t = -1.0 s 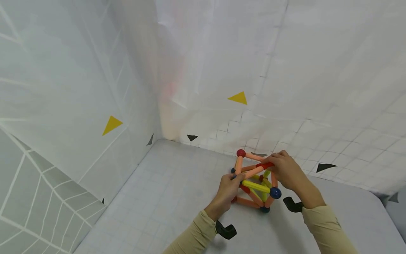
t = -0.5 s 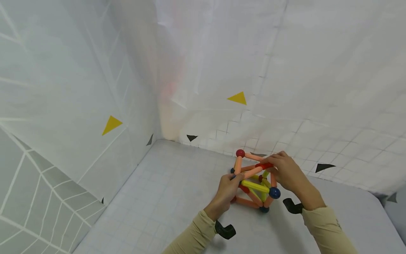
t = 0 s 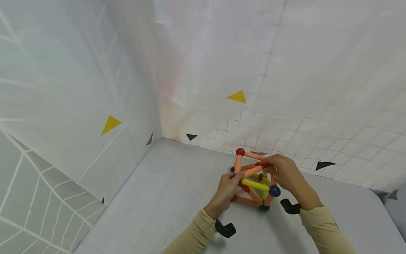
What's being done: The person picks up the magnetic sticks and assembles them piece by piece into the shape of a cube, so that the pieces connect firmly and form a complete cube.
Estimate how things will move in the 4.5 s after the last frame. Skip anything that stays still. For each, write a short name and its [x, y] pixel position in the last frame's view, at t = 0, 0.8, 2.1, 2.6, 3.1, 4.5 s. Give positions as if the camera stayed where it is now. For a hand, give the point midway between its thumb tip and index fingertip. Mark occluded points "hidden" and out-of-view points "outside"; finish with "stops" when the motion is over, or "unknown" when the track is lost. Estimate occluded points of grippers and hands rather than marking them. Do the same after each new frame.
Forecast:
left hand: [250, 174] [250, 175] [248, 174] [234, 171] [239, 178] [242, 170]
right hand: [267, 167] [273, 164] [278, 161] [280, 185] [277, 181] [277, 184]

